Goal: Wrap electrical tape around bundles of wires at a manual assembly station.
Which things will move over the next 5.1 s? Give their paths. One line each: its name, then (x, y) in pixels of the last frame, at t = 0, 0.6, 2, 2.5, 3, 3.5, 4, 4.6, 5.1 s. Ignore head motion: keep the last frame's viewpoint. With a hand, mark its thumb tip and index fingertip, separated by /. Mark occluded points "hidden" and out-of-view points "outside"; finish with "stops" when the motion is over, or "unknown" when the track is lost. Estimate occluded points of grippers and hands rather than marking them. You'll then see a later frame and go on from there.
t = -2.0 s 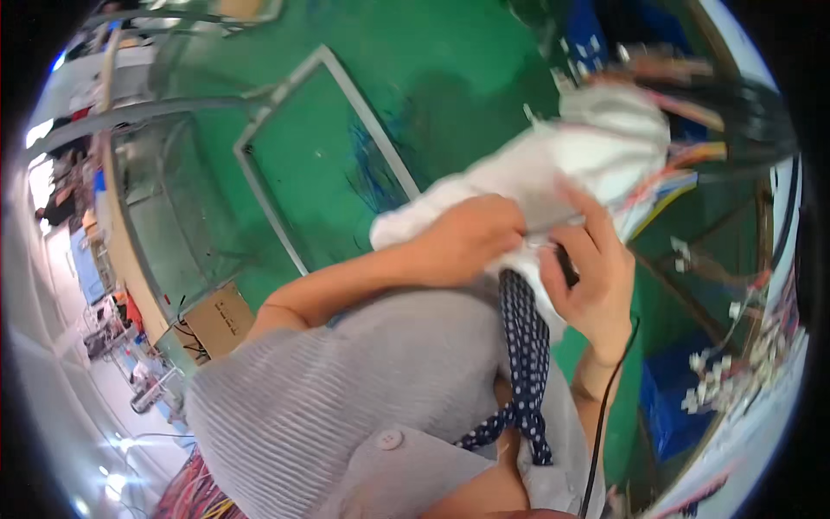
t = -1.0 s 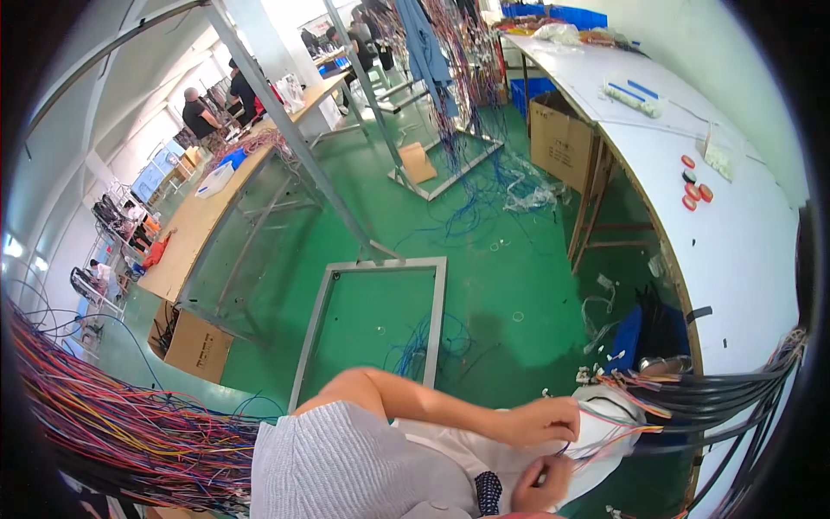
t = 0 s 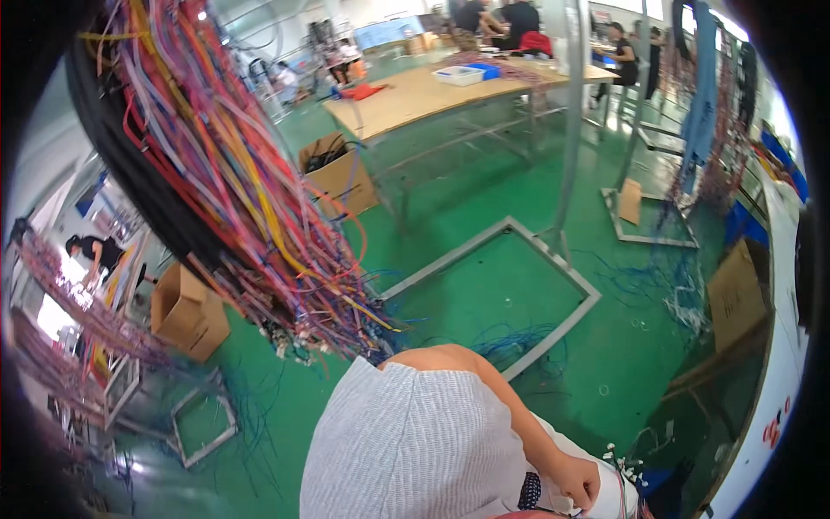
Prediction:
black electrical tape roll: hidden hidden (533, 494) (577, 494) (574, 497) (562, 488) (560, 491) (536, 507) (570, 501)
left hand: (583, 510)/(586, 511) (577, 511)/(573, 506) (584, 483)/(598, 485) (584, 487)/(591, 482) (576, 488)/(577, 483) (569, 485)/(566, 478) (568, 482)/(549, 484) (572, 482)/(556, 486) (562, 492)/(547, 487)
right hand: (569, 517)/(558, 511) (568, 479)/(558, 480) (518, 493)/(542, 483) (570, 494)/(592, 491) (559, 497)/(586, 493) (544, 487)/(600, 492) (541, 487)/(570, 478) (544, 507)/(539, 495) (540, 502)/(587, 488)

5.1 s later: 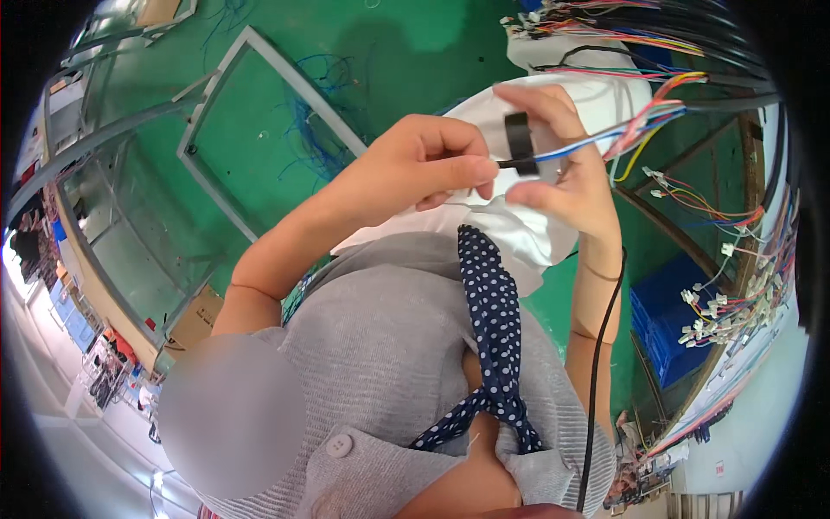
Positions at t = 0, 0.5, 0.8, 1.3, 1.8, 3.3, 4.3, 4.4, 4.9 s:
black electrical tape roll: (520, 141) (496, 148) (513, 164) (524, 151) (549, 179) (565, 133) (592, 107) (573, 83) (611, 117)
black-sleeved multicolored wire bundle: (642, 121) (642, 117) (643, 121) (639, 117) (641, 122) (649, 114) (645, 91) (643, 83) (666, 102)
left hand: (493, 170)/(477, 192) (470, 193)/(456, 208) (473, 176)/(466, 197) (498, 172)/(490, 190) (507, 180)/(503, 187) (566, 185)/(564, 213) (544, 141)/(544, 144) (569, 137)/(569, 144) (611, 117)/(579, 151)
right hand: (504, 200)/(504, 103) (650, 151)/(602, 73) (492, 207)/(488, 150) (505, 191)/(497, 129) (577, 141)/(546, 83) (577, 167)/(553, 110) (644, 106)/(621, 123) (610, 104)/(612, 116) (614, 137)/(586, 89)

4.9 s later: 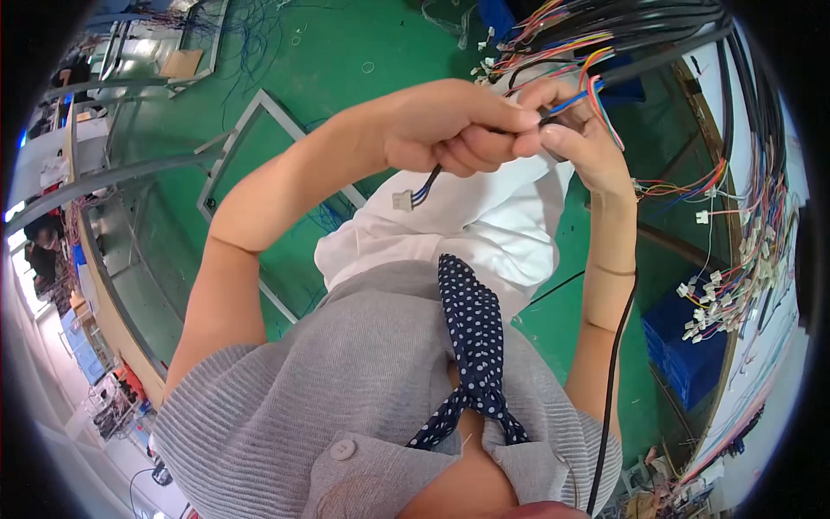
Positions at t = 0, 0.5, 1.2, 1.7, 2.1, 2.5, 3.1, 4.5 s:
black electrical tape roll: (549, 123) (531, 93) (574, 81) (563, 116) (538, 80) (549, 102) hidden (470, 187)
black-sleeved multicolored wire bundle: (586, 91) (583, 97) (603, 66) (588, 90) (579, 79) (585, 83) (577, 87) (557, 89)
left hand: (537, 118)/(512, 152) (520, 138)/(500, 154) (525, 109)/(513, 125) (545, 122)/(535, 153) (525, 127)/(510, 131) (545, 132)/(530, 157) (533, 107)/(520, 131) (419, 190)/(424, 185)
right hand: (549, 137)/(527, 108) (576, 128)/(539, 106) (620, 110)/(571, 88) (572, 102)/(543, 96) (561, 97)/(544, 98) (567, 84)/(531, 68) (496, 184)/(504, 186) (461, 215)/(451, 163)

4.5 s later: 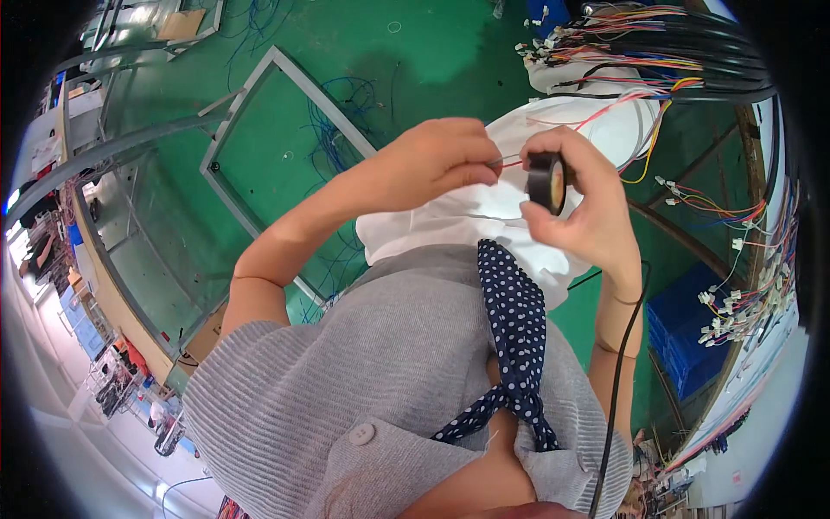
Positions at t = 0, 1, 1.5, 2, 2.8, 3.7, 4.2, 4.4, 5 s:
black electrical tape roll: (546, 182) (494, 151) (492, 147) (485, 121) (517, 144) (511, 154) (520, 102) (522, 118) (525, 127)
black-sleeved multicolored wire bundle: (642, 99) (618, 109) (618, 115) (619, 108) (618, 109) (623, 107) (635, 98) (633, 105) (650, 130)
left hand: (484, 174)/(488, 168) (479, 180)/(465, 173) (480, 181)/(466, 184) (483, 177)/(476, 180) (492, 169)/(499, 184) (505, 180)/(513, 203) (502, 146)/(488, 169) (512, 159)/(497, 197) (509, 168)/(489, 208)
right hand: (532, 208)/(530, 154) (490, 179)/(486, 123) (493, 193)/(490, 157) (547, 188)/(507, 118) (602, 159)/(534, 129) (528, 175)/(515, 110) (597, 150)/(536, 143) (579, 151)/(545, 98) (694, 125)/(674, 112)

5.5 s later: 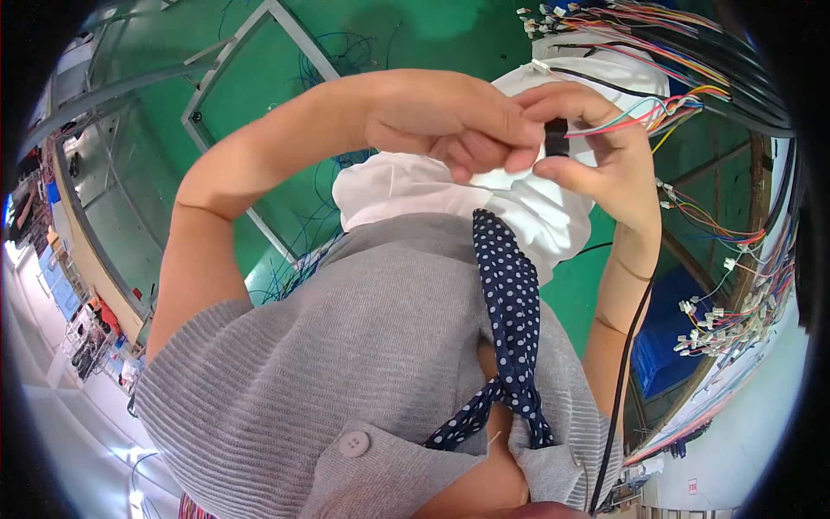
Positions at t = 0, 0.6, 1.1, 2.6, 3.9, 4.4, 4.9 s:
black electrical tape roll: (555, 138) (550, 102) (566, 90) (562, 91) (723, 327) (635, 227) (533, 138)
black-sleeved multicolored wire bundle: (659, 109) (664, 123) (665, 115) (672, 108) (646, 82) (646, 82) (666, 108)
left hand: (532, 134)/(511, 177) (524, 156)/(500, 186) (511, 154)/(495, 160) (559, 127)/(537, 167) (463, 124)/(496, 123) (503, 74)/(495, 67) (517, 191)/(477, 165)
right hand: (537, 163)/(533, 120) (574, 169)/(558, 65) (658, 117)/(569, 146) (573, 128)/(569, 53) (726, 301)/(722, 301) (680, 229)/(621, 201) (537, 160)/(528, 100)

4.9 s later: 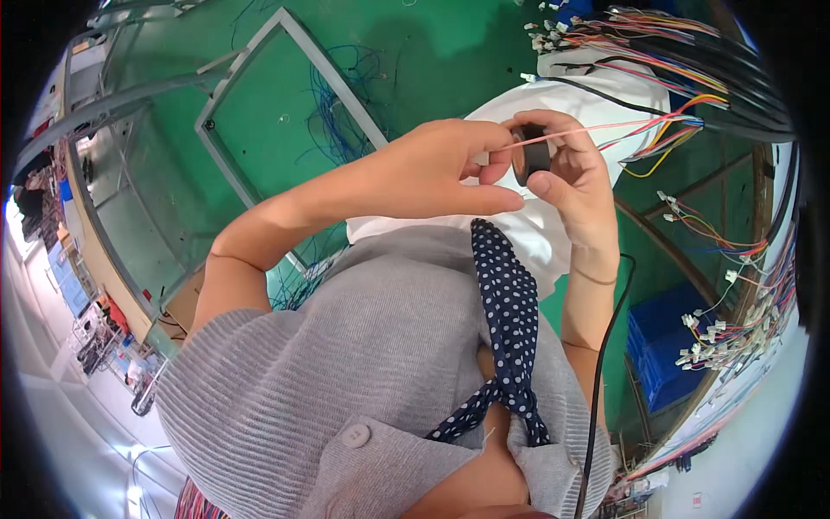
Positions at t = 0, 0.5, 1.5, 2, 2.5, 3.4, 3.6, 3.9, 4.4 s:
black electrical tape roll: (530, 154) (533, 148) (526, 160) (529, 182) (519, 182) (530, 195) (529, 180) (523, 172) (510, 166)
black-sleeved multicolored wire bundle: (661, 121) (658, 141) (644, 127) (650, 134) (652, 143) (646, 138) (641, 128) (652, 134) (650, 137)
left hand: (514, 207)/(475, 182) (517, 174)/(496, 185) (510, 140)/(501, 192) (491, 177)/(481, 186) (480, 204)/(468, 216) (512, 189)/(506, 215) (511, 195)/(491, 218) (493, 179)/(487, 188) (509, 213)/(499, 210)
right hand: (533, 176)/(527, 117) (524, 195)/(532, 131) (521, 183)/(519, 128) (556, 157)/(549, 115) (618, 191)/(552, 156) (531, 202)/(518, 159) (532, 201)/(523, 165) (593, 192)/(548, 140) (519, 177)/(528, 141)

